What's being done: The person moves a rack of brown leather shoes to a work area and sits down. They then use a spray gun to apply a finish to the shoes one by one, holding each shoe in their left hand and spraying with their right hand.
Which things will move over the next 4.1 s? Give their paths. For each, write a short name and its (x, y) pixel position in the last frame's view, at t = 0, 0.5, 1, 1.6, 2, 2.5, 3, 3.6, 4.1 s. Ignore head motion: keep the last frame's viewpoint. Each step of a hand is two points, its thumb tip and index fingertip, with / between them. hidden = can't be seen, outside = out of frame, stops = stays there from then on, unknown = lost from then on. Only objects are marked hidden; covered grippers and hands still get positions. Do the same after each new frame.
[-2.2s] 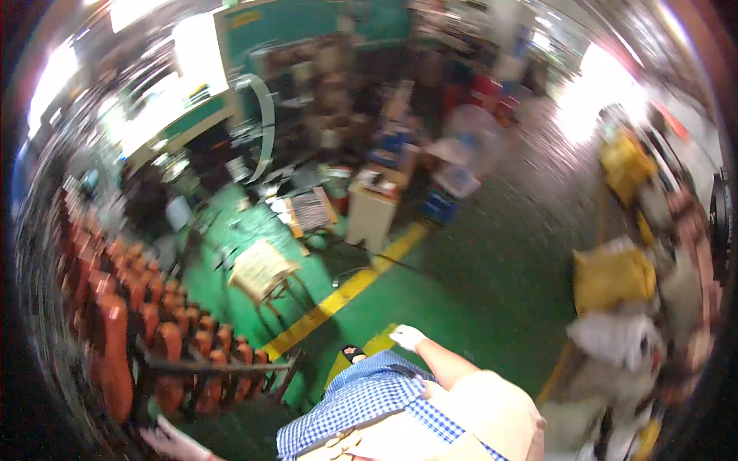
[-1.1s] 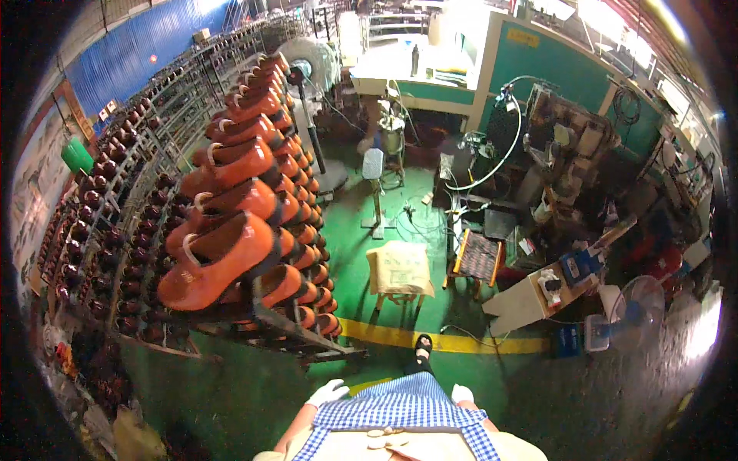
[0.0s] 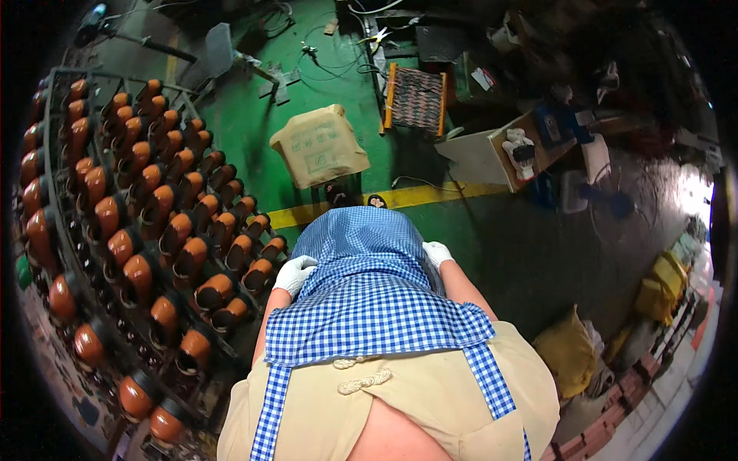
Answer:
metal spray gun with hose: (309, 51) (309, 51) (309, 51) (309, 51) (309, 51) (309, 51) (309, 51) (312, 54) outside
left hand: (316, 269)/(315, 265) (279, 208)/(282, 206) (297, 222)/(295, 223) (293, 179)/(286, 185) (258, 140)/(259, 143) (209, 72)/(207, 73) (236, 69)/(231, 57) (238, 59)/(227, 43) (235, 47)/(223, 36)
right hand: (420, 243)/(422, 247) (431, 239)/(432, 243) (413, 192)/(417, 199) (400, 143)/(411, 146) (372, 118)/(386, 126) (311, 52)/(324, 53) (325, 54)/(335, 53) (320, 51)/(324, 53) outside

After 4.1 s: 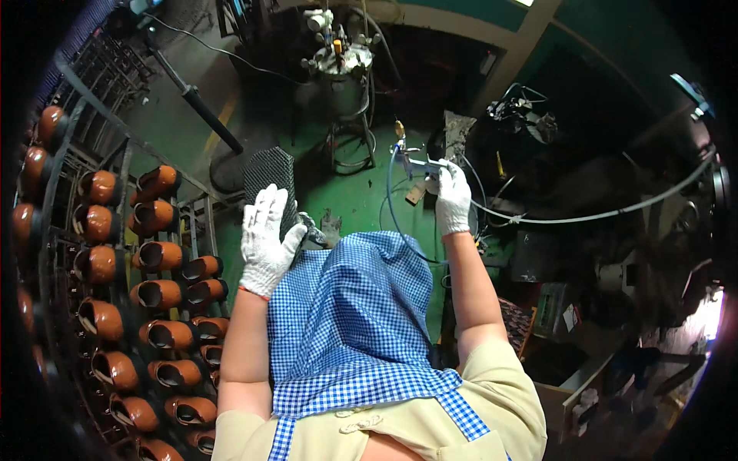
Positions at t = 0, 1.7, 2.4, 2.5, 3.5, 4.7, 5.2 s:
metal spray gun with hose: (417, 161) (320, 209) (322, 177) (321, 175) (339, 181) (316, 200) (323, 196)
black mesh swivel shoe platform: (270, 190) (269, 214) stops
metal rack of brown shoes: (121, 282) (121, 282) (121, 282) (121, 282) (121, 282) (121, 282) (131, 380)
left hand: (300, 228)/(283, 190) (225, 337)/(209, 328) outside outside outside (239, 411)/(232, 401) (233, 398)/(224, 388)
right hand: (442, 171)/(439, 164) (317, 227)/(318, 219) (309, 184)/(314, 175) (308, 184)/(313, 175) (319, 189)/(322, 166) (299, 220)/(312, 204) (312, 215)/(322, 200)

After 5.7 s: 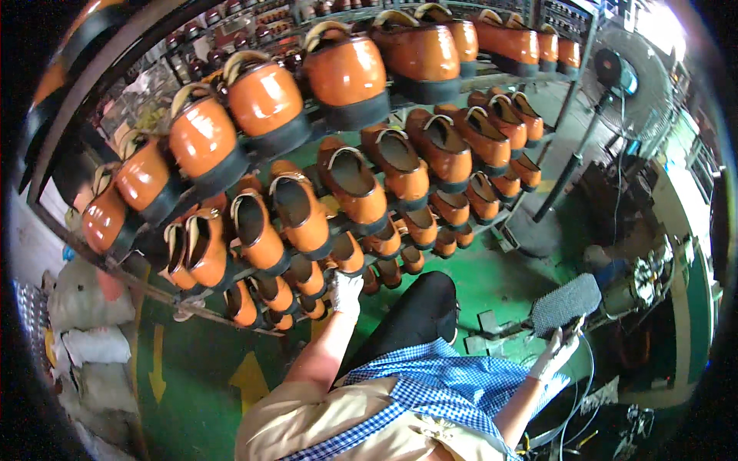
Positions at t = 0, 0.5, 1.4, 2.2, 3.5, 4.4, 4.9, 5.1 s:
metal spray gun with hose: (573, 332) (569, 338) (574, 333) (565, 335) (543, 354) (533, 374) (539, 366) (542, 364)
brown leather loafer: (278, 318) (278, 318) (280, 313) (359, 344) (616, 327) (595, 323) (582, 314) (582, 313)
metal rack of brown shoes: (323, 167) (319, 188) (528, 193) stops
left hand: (341, 273)/(346, 262) (345, 270)/(349, 262) (300, 324)/(284, 308) (315, 365)/(312, 354) (513, 337)/(543, 296) (508, 318)/(535, 326) (504, 313)/(527, 321) (502, 314)/(526, 322)
right hand: (561, 331)/(572, 328) (559, 339)/(575, 330) (565, 329)/(579, 321) (555, 331)/(565, 324) (531, 352)/(542, 352) (527, 369)/(530, 370) (534, 363)/(537, 363) (537, 360)/(541, 358)

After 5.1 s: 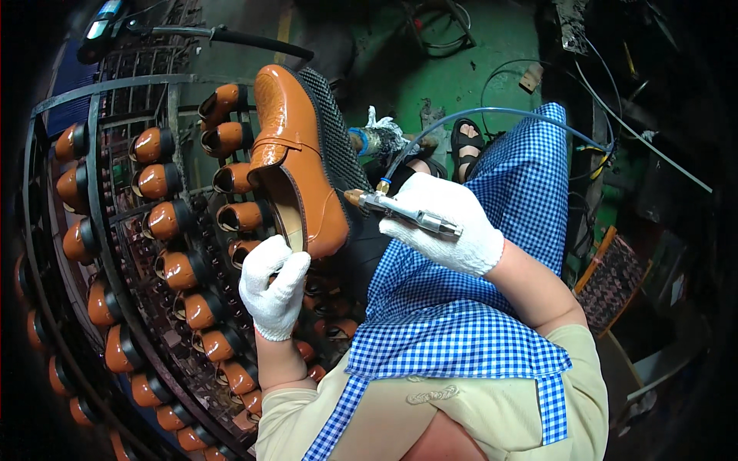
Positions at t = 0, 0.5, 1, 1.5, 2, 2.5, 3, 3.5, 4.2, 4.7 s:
metal spray gun with hose: (404, 211) (398, 215) (424, 235) (458, 227) (451, 126) (390, 103) (393, 150) (419, 185) (460, 234) (470, 160)
brown leather loafer: (297, 159) (297, 160) (300, 162) (316, 156) (354, 91) (303, 137) (310, 143) (306, 152) (302, 145) (323, 126)
black mesh swivel shoe platform: (337, 138) (337, 138) (342, 142) (345, 130) (383, 129) (350, 101) (356, 96) (335, 98) (312, 100) (327, 124)
left hand: (304, 266)/(304, 257) (305, 265)/(307, 256) (317, 258)/(323, 242) (345, 223)/(360, 181) (352, 83)/(331, 54) (292, 56)/(260, 41) (289, 243)/(279, 209) (317, 250)/(327, 225) (348, 223)/(373, 179) (380, 134)/(366, 87)
right hand: (383, 231)/(391, 210) (381, 232)/(388, 217) (401, 249)/(412, 235) (431, 239)/(444, 225) (424, 138)/(434, 129) (370, 120)/(378, 110) (375, 165)/(381, 148) (397, 197)/(407, 183) (436, 248)/(447, 234) (449, 170)/(459, 161)

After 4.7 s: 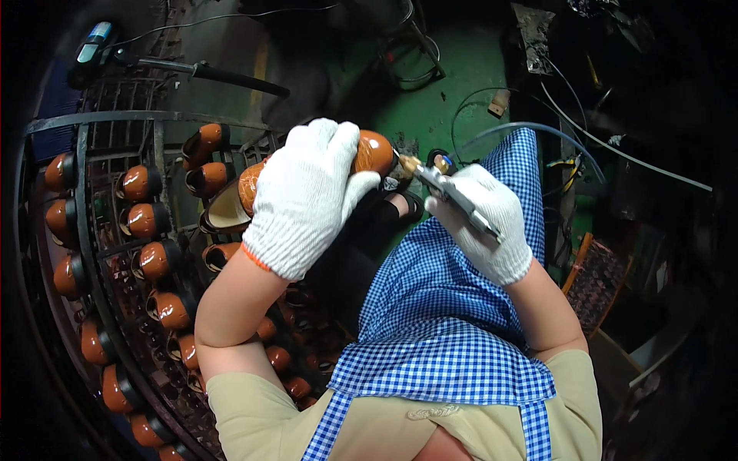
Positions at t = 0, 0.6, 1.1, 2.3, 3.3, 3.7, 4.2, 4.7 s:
metal spray gun with hose: (447, 194) (370, 154) (362, 207) (403, 178) (396, 132) (409, 96) (420, 83) (427, 75)
brown leather loafer: (311, 171) (288, 188) (288, 193) (282, 194) (316, 363) (367, 380) (360, 367) hidden
black mesh swivel shoe platform: (313, 168) (329, 193) (328, 182) (309, 181) stops
left hand: (364, 176)/(350, 133) (308, 99)/(275, 104) (296, 98)/(261, 109) (274, 262)/(269, 248) (336, 397)/(326, 396) (374, 380)/(377, 382) (361, 367)/(363, 367) (359, 351)/(346, 358)
right hand: (429, 205)/(437, 195) (349, 167)/(363, 161) (347, 216)/(346, 197) (400, 189)/(401, 175) (380, 145)/(381, 123) (398, 109)/(393, 92) (403, 93)/(403, 74) (413, 86)/(408, 70)

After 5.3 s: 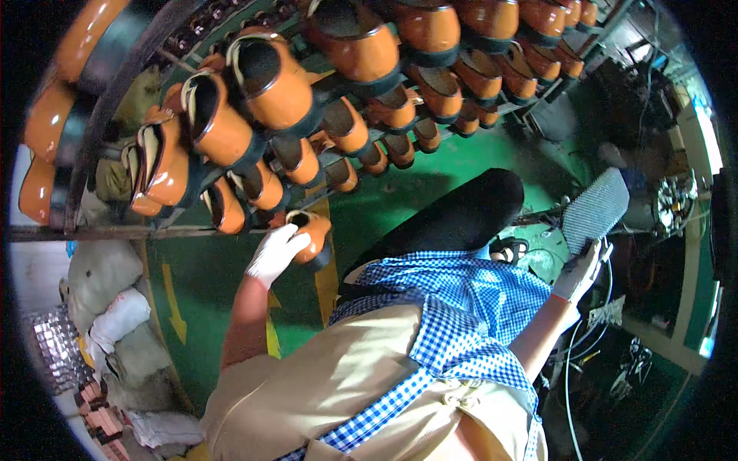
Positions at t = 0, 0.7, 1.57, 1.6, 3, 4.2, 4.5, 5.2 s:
metal spray gun with hose: (601, 254) (572, 245) (559, 276) (561, 283) (566, 312) (624, 268) (616, 261) (592, 266)
brown leather loafer: (304, 234) (603, 202) (599, 196) (598, 195) (606, 210) (587, 191) (582, 183) (577, 173)
black mesh swivel shoe platform: (595, 210) (595, 210) (595, 210) (595, 210) (601, 230) (589, 212) (586, 204) (592, 207)
left hand: (307, 237)/(301, 240) (565, 240)/(569, 228) (548, 241)/(578, 249) (549, 237)/(577, 247) (572, 247)/(596, 268) (653, 221)/(657, 198) (657, 211)/(657, 183) (546, 180)/(569, 168)
right hand: (586, 249)/(600, 237) (566, 230)/(568, 230) (554, 270)/(559, 270) (555, 276)/(559, 274) (562, 306)/(564, 306) (624, 259)/(622, 259) (615, 254)/(614, 254) (588, 257)/(598, 255)

